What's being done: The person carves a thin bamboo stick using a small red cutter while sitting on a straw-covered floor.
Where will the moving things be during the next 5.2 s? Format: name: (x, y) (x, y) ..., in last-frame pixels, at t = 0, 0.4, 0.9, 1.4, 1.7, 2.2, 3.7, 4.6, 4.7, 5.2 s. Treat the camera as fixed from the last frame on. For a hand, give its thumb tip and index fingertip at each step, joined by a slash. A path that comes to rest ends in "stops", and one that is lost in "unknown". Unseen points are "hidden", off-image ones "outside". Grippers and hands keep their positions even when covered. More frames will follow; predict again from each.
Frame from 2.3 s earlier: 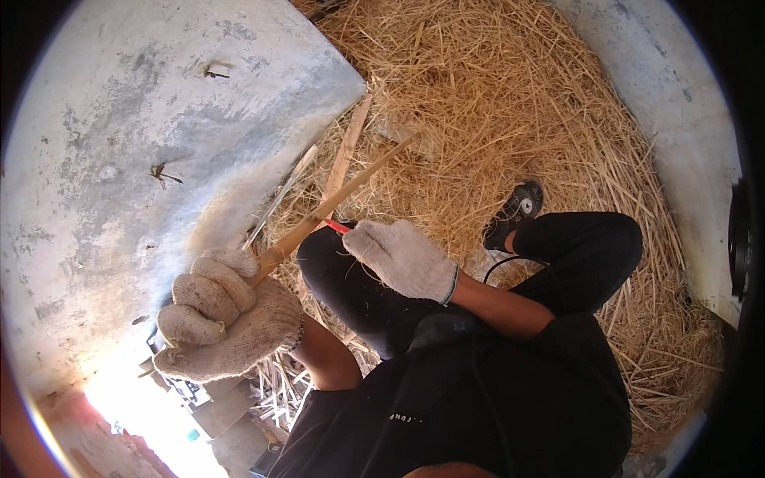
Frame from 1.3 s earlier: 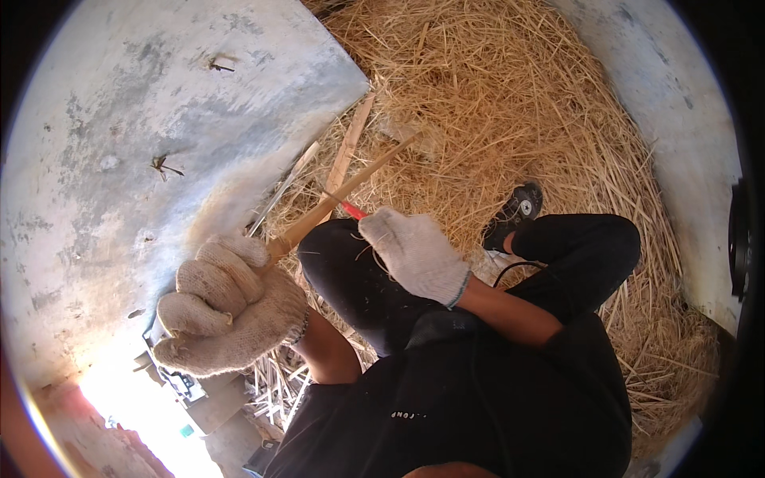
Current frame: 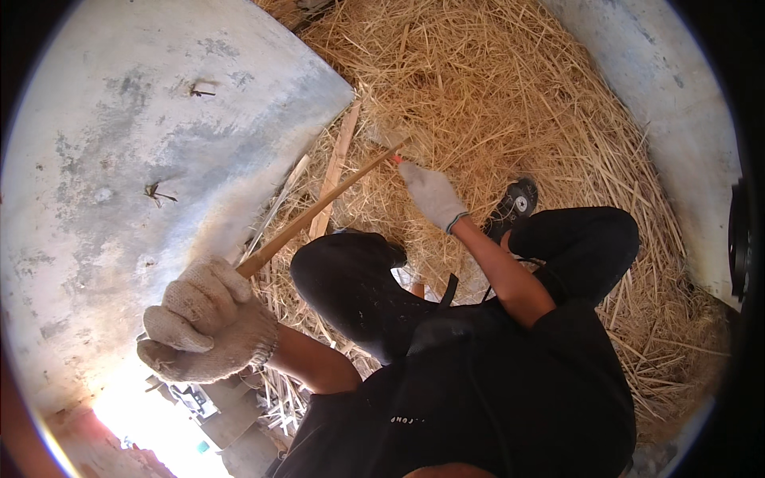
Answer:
thin bamboo stick: (318, 207) (322, 205) (306, 205) (310, 223) (313, 226) (315, 224) (316, 223) (313, 226) (316, 221) (315, 230)
small red cutter: (396, 160) (413, 148) (388, 155) (395, 162) (383, 165) (390, 161) (390, 154) (395, 146) (395, 145) (403, 149)
left hand: (144, 334)/(201, 349) (144, 344)/(206, 353) (126, 326)/(182, 332) (141, 347)/(199, 344) (143, 353)/(205, 350) (143, 354)/(205, 350) (149, 362)/(213, 356) (149, 369)/(216, 355) stops
right hand: (401, 168)/(404, 182) (410, 150)/(423, 168) (389, 159)/(401, 167) (397, 163)/(416, 180) (388, 168)/(405, 188) (395, 166)/(409, 185) (400, 157)/(411, 171) (400, 150)/(402, 175) (396, 153)/(409, 169) (401, 156)/(416, 173)

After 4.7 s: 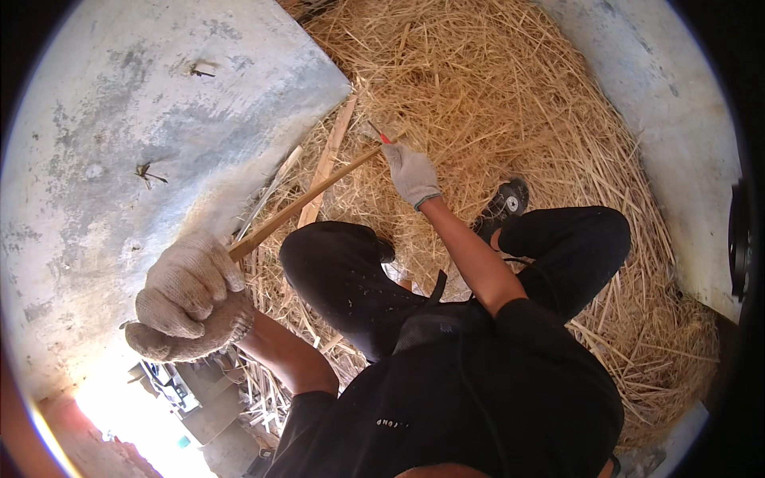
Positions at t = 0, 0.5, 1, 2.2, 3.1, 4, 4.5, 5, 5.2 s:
thin bamboo stick: (308, 196) (307, 202) (304, 212) (299, 213) (310, 210) (298, 213) (310, 239) (325, 218) (325, 216)
small red cutter: (386, 141) (394, 145) (397, 143) (332, 224) (361, 189) (329, 231) (332, 244) (364, 192) (347, 217)
left hand: (126, 341)/(194, 333) (131, 343)/(200, 334) (138, 349)/(210, 342) (147, 368)/(224, 353) (157, 376)/(239, 359) (138, 357)/(217, 350) (169, 376)/(251, 372) (167, 384)/(248, 367) (172, 395)/(255, 366)
right hand: (387, 148)/(399, 165) (392, 152)/(406, 170) (403, 155)/(413, 169) (338, 233)/(355, 240) (365, 202)/(377, 217) (329, 244)/(348, 241) (344, 251)/(359, 258) (373, 201)/(384, 223) (357, 225)/(367, 237)

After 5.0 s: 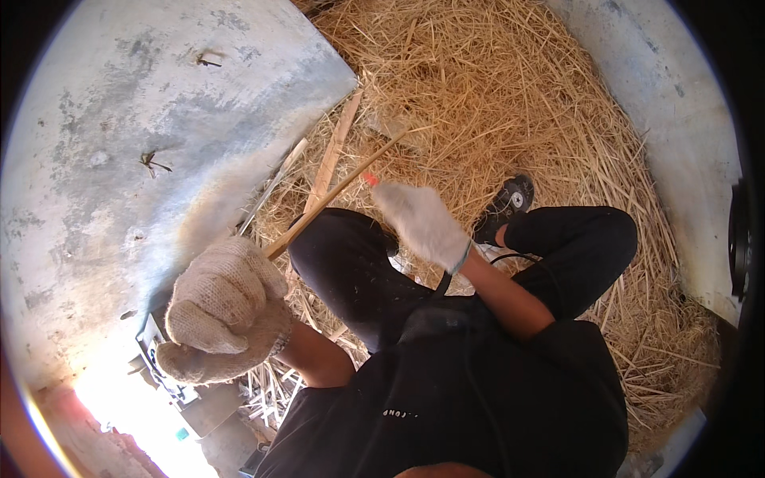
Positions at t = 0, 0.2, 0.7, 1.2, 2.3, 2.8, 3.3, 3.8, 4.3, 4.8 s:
thin bamboo stick: (331, 196) (331, 194) (325, 199) (322, 194) (332, 191) (328, 188) (327, 184) (306, 188) (296, 198) (292, 198)
small red cutter: (371, 179) (353, 203) (353, 211) (351, 193) (394, 154) (417, 148) (415, 144) (396, 135) (366, 188) (371, 182)
left hand: (158, 363)/(243, 349) (162, 374)/(251, 349) (165, 365)/(246, 352) (159, 354)/(235, 349) (169, 363)/(245, 351) (151, 350)/(230, 338) (143, 342)/(218, 334) (136, 328)/(210, 335) (150, 345)/(227, 340) (158, 345)/(229, 344)
right hand: (379, 188)/(390, 212) (363, 210)/(372, 224) (368, 204)/(374, 219) (363, 204)/(370, 212) (397, 165)/(407, 189) (414, 159)/(423, 180) (413, 145)/(423, 166) (402, 135)/(399, 166) (363, 214)/(376, 221) (365, 207)/(376, 217)

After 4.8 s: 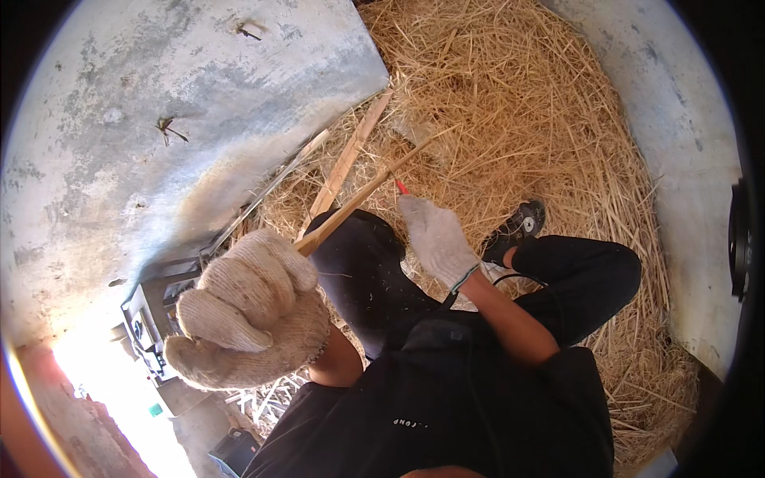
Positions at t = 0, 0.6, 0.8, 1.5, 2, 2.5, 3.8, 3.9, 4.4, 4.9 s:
thin bamboo stick: (356, 201) (382, 201) (388, 193) (383, 184) (353, 184) (341, 179) (346, 168) (345, 173) (366, 181) (370, 180)
small red cutter: (403, 189) (431, 179) (378, 225) (410, 177) (406, 170) (372, 191) (432, 145) (396, 153) (397, 177) (406, 174)
left hand: (178, 352)/(261, 352) (174, 366)/(274, 361) (174, 368)/(272, 356) (161, 347)/(260, 346) (146, 321)/(227, 328) (136, 300)/(210, 312) (129, 283)/(191, 289) (139, 296)/(194, 291) (141, 335)/(224, 329) (141, 331)/(226, 321)
right hand: (395, 214)/(401, 224) (427, 191)/(428, 203) (391, 235)/(389, 244) (410, 195)/(417, 206) (409, 179)/(414, 194) (380, 197)/(389, 204) (428, 148)/(436, 182) (401, 162)/(412, 196) (397, 199)/(398, 208) (408, 188)/(411, 208)

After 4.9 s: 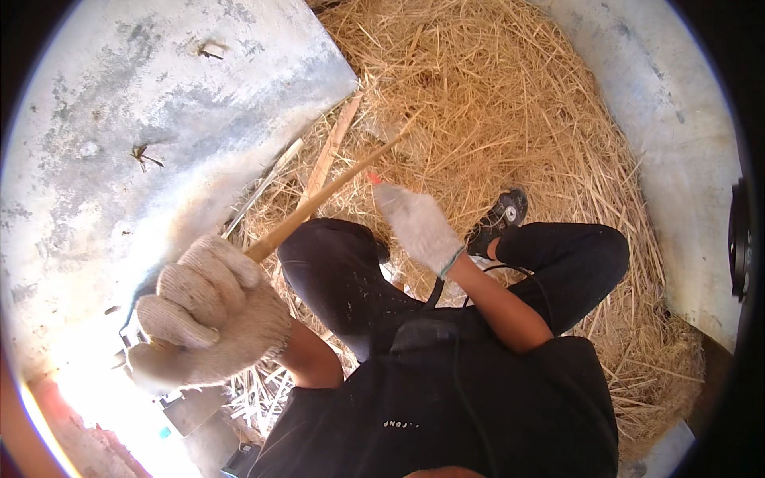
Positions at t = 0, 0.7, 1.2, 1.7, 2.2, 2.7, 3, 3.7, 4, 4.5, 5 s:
thin bamboo stick: (322, 197) (315, 202) (308, 201) (313, 204) (326, 210) (321, 202) (315, 195) (307, 190) (306, 190) (307, 188) (314, 187)
small red cutter: (374, 179) (322, 222) (358, 180) (386, 174) (399, 159) (381, 168) (346, 185) (410, 163) (403, 169) (406, 161) (390, 159)
left hand: (128, 362)/(202, 346) (135, 365)/(206, 353) (129, 340)/(197, 348) (140, 355)/(209, 355) (204, 382)/(237, 367) (145, 373)/(225, 361) (136, 345)/(200, 345) (117, 319)/(173, 325) (118, 311)/(169, 326) (144, 303)/(167, 304) (122, 336)/(188, 331)
right hand: (376, 193)/(384, 212) (335, 225)/(347, 237) (363, 191)/(378, 208) (386, 187)/(397, 202) (397, 166)/(409, 192) (377, 181)/(391, 202) (360, 183)/(373, 204) (406, 162)/(419, 184) (408, 168)/(425, 202) (403, 161)/(417, 195) (385, 167)/(395, 195)

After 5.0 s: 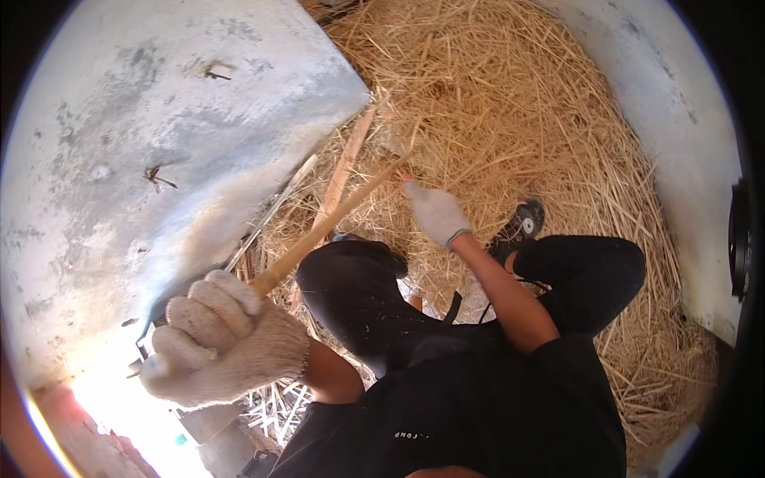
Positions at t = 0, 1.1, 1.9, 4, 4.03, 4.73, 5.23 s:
thin bamboo stick: (330, 222) (326, 239) (340, 276) (356, 216) (350, 217) (329, 208) (336, 204)
small red cutter: (406, 178) (387, 198) (404, 224) (435, 186) (436, 183) (425, 174) (420, 157)
left hand: (148, 370)/(211, 363) (157, 378)/(224, 371) (166, 385)/(239, 388) (161, 369)/(224, 363) (160, 370)/(222, 367) (138, 343)/(191, 345) (135, 343)/(194, 344)
right hand: (402, 188)/(413, 214) (380, 214)/(393, 223) (399, 230)/(410, 244) (431, 184)/(441, 208) (429, 185)/(440, 210) (425, 179)/(435, 206) (420, 161)/(432, 183)

